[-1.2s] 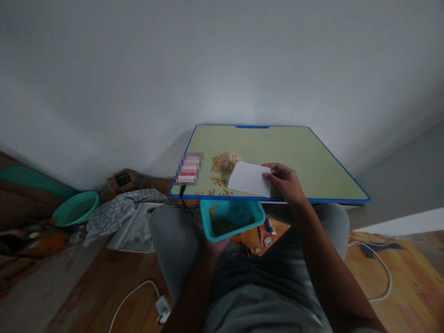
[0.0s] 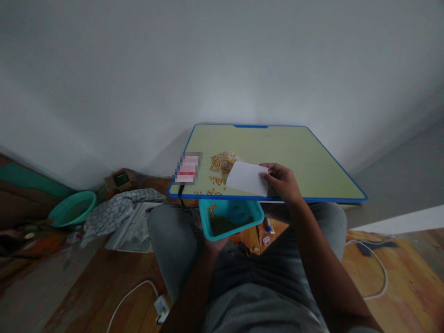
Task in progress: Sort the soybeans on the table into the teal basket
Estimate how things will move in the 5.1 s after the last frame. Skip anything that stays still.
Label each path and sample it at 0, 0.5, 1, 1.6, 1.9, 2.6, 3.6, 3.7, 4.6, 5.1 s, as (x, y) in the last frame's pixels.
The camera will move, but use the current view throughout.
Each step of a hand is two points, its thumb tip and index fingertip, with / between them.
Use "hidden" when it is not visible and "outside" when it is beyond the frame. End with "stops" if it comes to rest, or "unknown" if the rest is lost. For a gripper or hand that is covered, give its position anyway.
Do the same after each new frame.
teal rectangular basket: (230, 217) (230, 216) (230, 216) (232, 218) (229, 219) (224, 218) (220, 218) stops
left hand: (209, 214)/(224, 206) (210, 214)/(225, 204) (208, 213)/(224, 204) (208, 216)/(223, 207) (206, 215)/(221, 206) (200, 215)/(218, 206) (198, 220)/(213, 210) stops

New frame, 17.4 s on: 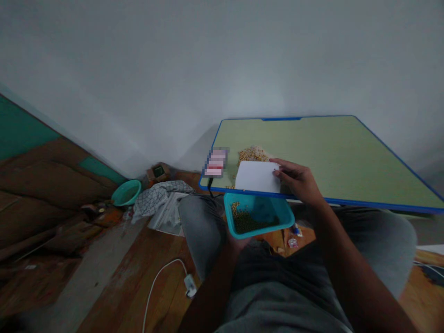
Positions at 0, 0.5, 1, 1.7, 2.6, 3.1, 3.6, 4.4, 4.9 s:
white plastic card: (258, 177) (258, 177) (261, 168) (250, 167) (245, 173) (244, 175) (244, 175) (235, 174) (271, 162)
right hand: (274, 173)/(269, 162) (273, 173)/(269, 163) (278, 167)/(276, 156) (264, 167)/(263, 156) (260, 171)/(255, 161) (259, 172)/(254, 162) (259, 172)/(253, 163) (248, 170)/(241, 163) (286, 165)/(287, 154)

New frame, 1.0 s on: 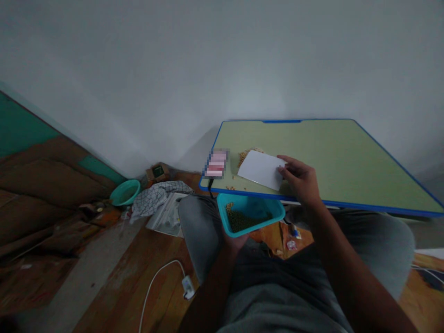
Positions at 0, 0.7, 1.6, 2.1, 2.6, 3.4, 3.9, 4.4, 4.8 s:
white plastic card: (262, 169) (251, 169) (245, 175) (245, 176) (244, 176) (235, 175) (271, 163) (251, 179) (269, 172)
right hand: (278, 169)/(276, 158) (264, 168)/(263, 158) (260, 172)/(255, 162) (259, 173)/(254, 164) (259, 174)/(253, 165) (248, 171)/(241, 164) (286, 167)/(287, 156) (267, 177)/(263, 167) (284, 171)/(282, 160)

